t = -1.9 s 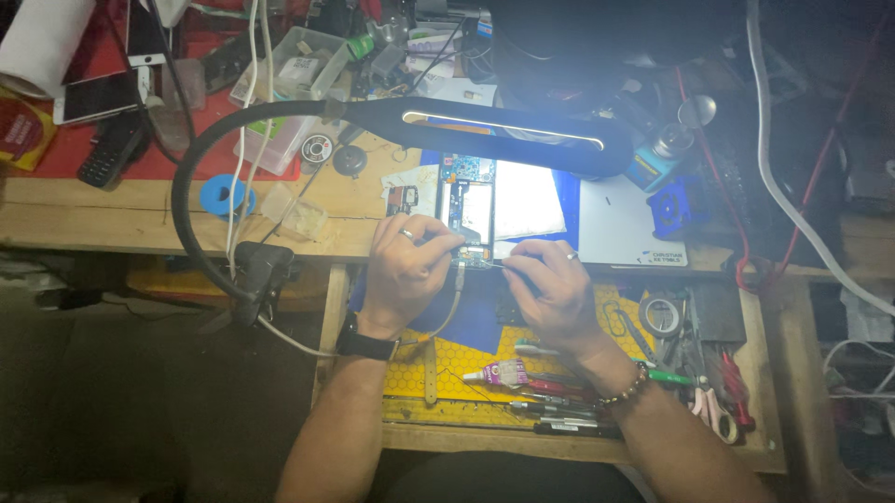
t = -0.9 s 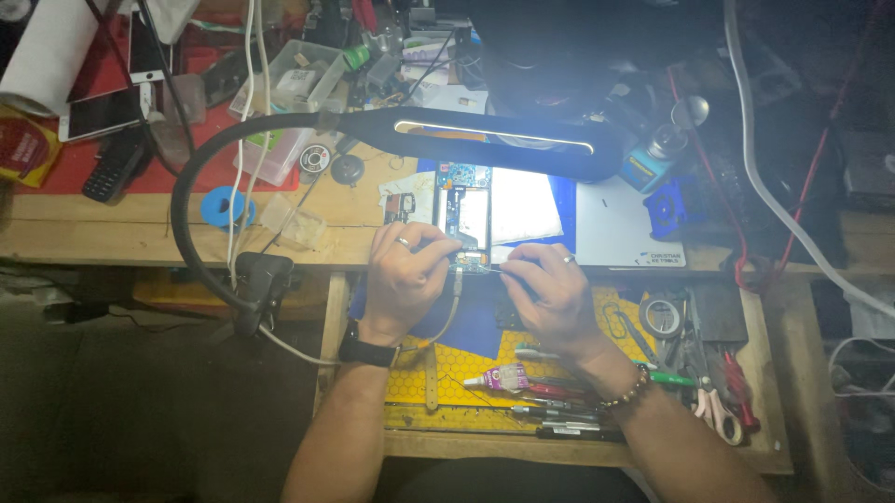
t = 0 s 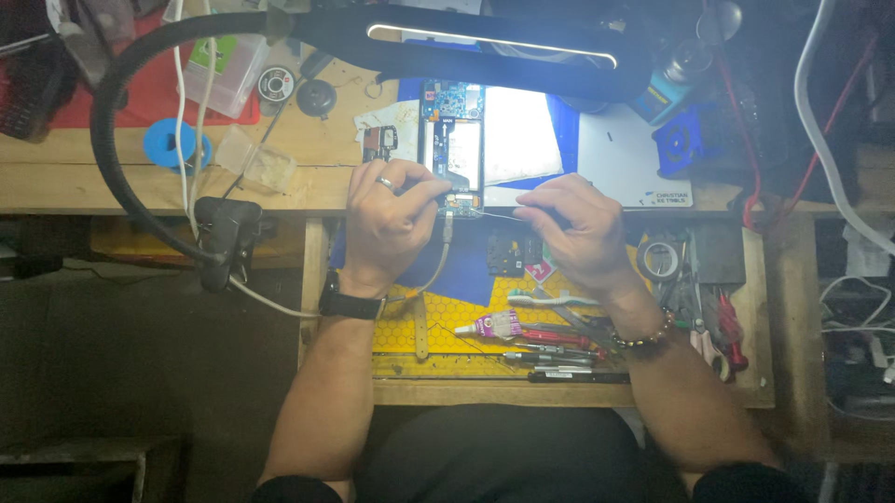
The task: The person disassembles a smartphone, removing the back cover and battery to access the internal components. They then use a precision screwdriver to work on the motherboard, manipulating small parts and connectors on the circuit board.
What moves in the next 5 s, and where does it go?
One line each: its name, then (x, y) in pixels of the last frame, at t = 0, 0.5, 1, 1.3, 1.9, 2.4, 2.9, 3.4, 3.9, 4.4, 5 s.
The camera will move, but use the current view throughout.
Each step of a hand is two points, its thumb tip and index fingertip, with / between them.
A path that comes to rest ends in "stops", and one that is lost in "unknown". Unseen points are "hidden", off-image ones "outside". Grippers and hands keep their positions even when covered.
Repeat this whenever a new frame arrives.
thin metal tool: (503, 215) (503, 207) (490, 141) (499, 152) (515, 173) (529, 191) (526, 191) hidden hidden hidden hidden
phone motherboard: (531, 251) (531, 251) (531, 251) (531, 251) (531, 251) (531, 251) (531, 251) (531, 251) (522, 259) (526, 256) (521, 276)
black plastic speaker module: (505, 256) (505, 256) (505, 256) (505, 256) (505, 256) (505, 256) (505, 256) (508, 257) (469, 276) stops
left hand: (431, 196)/(446, 187) (432, 196)/(444, 188) (431, 195)/(443, 186) (429, 196)/(441, 187) (431, 195)/(443, 187) (416, 187)/(433, 171) stops
right hand: (521, 212)/(523, 200) (524, 207)/(521, 201) (492, 145)/(489, 134) (478, 125)/(475, 90) (515, 135)/(512, 117) (554, 202)/(553, 190) (551, 204)/(551, 192) (519, 290)/(533, 232) (507, 309)/(506, 226) (522, 282)/(541, 232) (521, 309)/(517, 248)

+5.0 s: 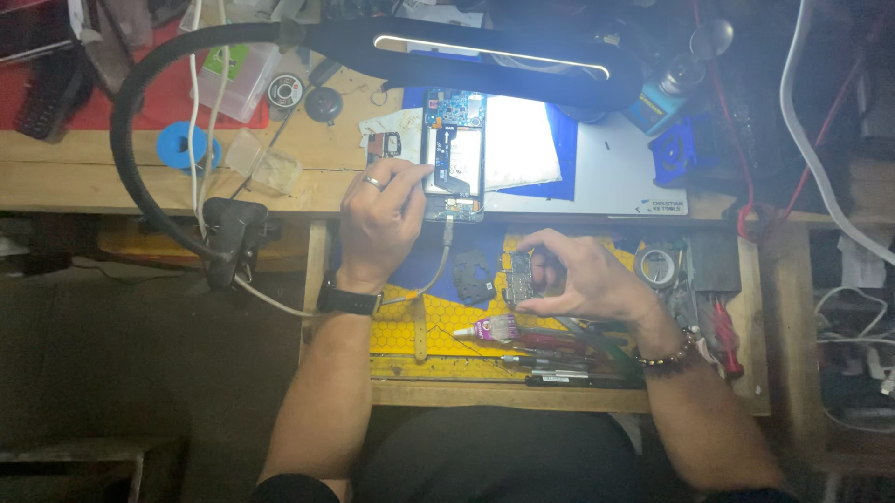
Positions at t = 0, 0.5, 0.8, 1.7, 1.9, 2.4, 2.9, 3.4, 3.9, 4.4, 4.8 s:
opened smartphone: (454, 154) (454, 154) (454, 154) (440, 159) (439, 159) (438, 162) (438, 162) (441, 150) (449, 141) (446, 152) (443, 155)
white charging cable: (277, 305) (274, 309) (272, 315) (262, 331) (262, 331) (259, 333) (240, 357) stops
left hand: (415, 184)/(427, 169) (444, 233)/(421, 236) (449, 231)/(427, 234) (416, 224)/(404, 220) (417, 224)/(406, 221) (424, 241)/(413, 238) (421, 277)/(395, 276) (474, 178)/(423, 129) (469, 175)/(427, 126) (465, 173)/(424, 117) (442, 152)/(419, 125)
right hand: (519, 309)/(516, 250) (512, 288)/(522, 237) (508, 291)/(517, 238) (510, 292)/(517, 240) (508, 293)/(516, 239) (510, 294)/(521, 242) (510, 293)/(516, 241) (511, 290)/(515, 236) (511, 284)/(517, 230) (508, 306)/(519, 250) (524, 287)/(518, 232)

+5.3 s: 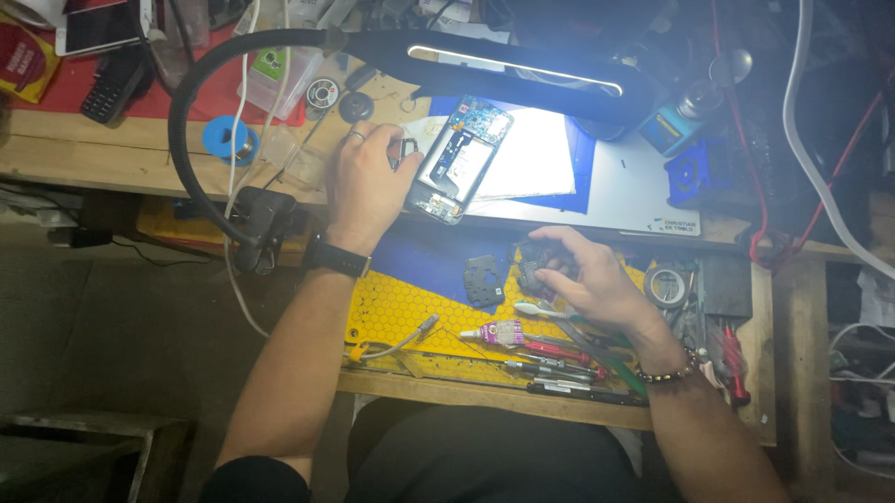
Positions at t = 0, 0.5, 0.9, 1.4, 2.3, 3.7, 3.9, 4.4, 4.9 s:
opened smartphone: (460, 159) (460, 159) (464, 153) (468, 150) (446, 249) (405, 271) (398, 231) stops
phone motherboard: (536, 265) (528, 269) (524, 267) (523, 271) (530, 271) (528, 262) (524, 233) (516, 160) (509, 129)
black and copper board cover: (401, 151) (383, 145) (370, 152) stops
left hand: (414, 159)/(401, 138) (395, 155)/(384, 122) (473, 173)/(434, 134) (484, 178)/(433, 135) (456, 294)/(433, 215) (442, 272)/(416, 233) (500, 265)/(491, 220) (494, 173)/(495, 136) (495, 150)/(487, 105)
right hand: (542, 277)/(534, 238) (538, 267)/(537, 243) (536, 268)/(535, 241) (532, 273)/(532, 246) (539, 270)/(536, 246) (540, 263)/(541, 238) (548, 239)/(556, 217) (545, 189)/(548, 153) (532, 150)/(538, 129)

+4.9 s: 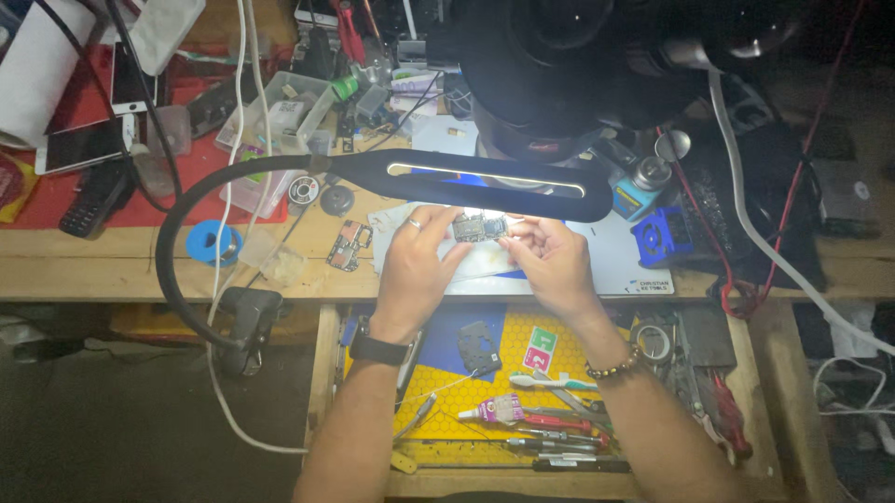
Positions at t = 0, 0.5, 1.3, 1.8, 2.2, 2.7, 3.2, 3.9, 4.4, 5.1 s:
left hand: (470, 248)/(460, 209) (471, 254)/(457, 214) (462, 250)/(455, 213) (467, 254)/(454, 215) (471, 252)/(454, 212) (473, 254)/(450, 207) (477, 256)/(455, 221) (483, 264)/(456, 232) (480, 259)/(458, 229) (478, 257)/(457, 228)
right hand: (504, 242)/(508, 222) (505, 243)/(509, 217) (505, 245)/(505, 224) (501, 248)/(504, 223) (494, 251)/(506, 230) (503, 239)/(504, 254) (505, 234)/(499, 232) (508, 230)/(500, 235) (511, 231)/(502, 231) (490, 259)/(500, 215)

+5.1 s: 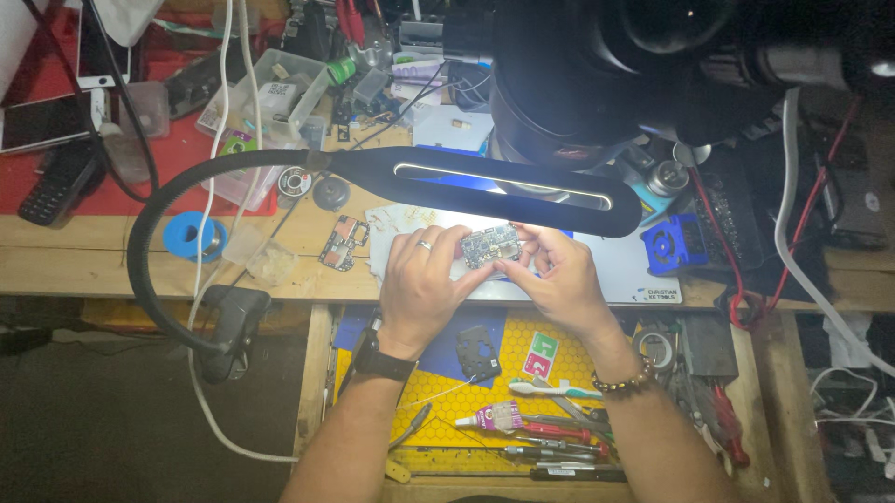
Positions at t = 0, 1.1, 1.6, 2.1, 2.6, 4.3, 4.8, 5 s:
right hand: (500, 266)/(512, 219) (502, 259)/(514, 217) (507, 253)/(517, 218) (512, 255)/(518, 228) (514, 251)/(525, 240) (527, 239)/(528, 224) stops

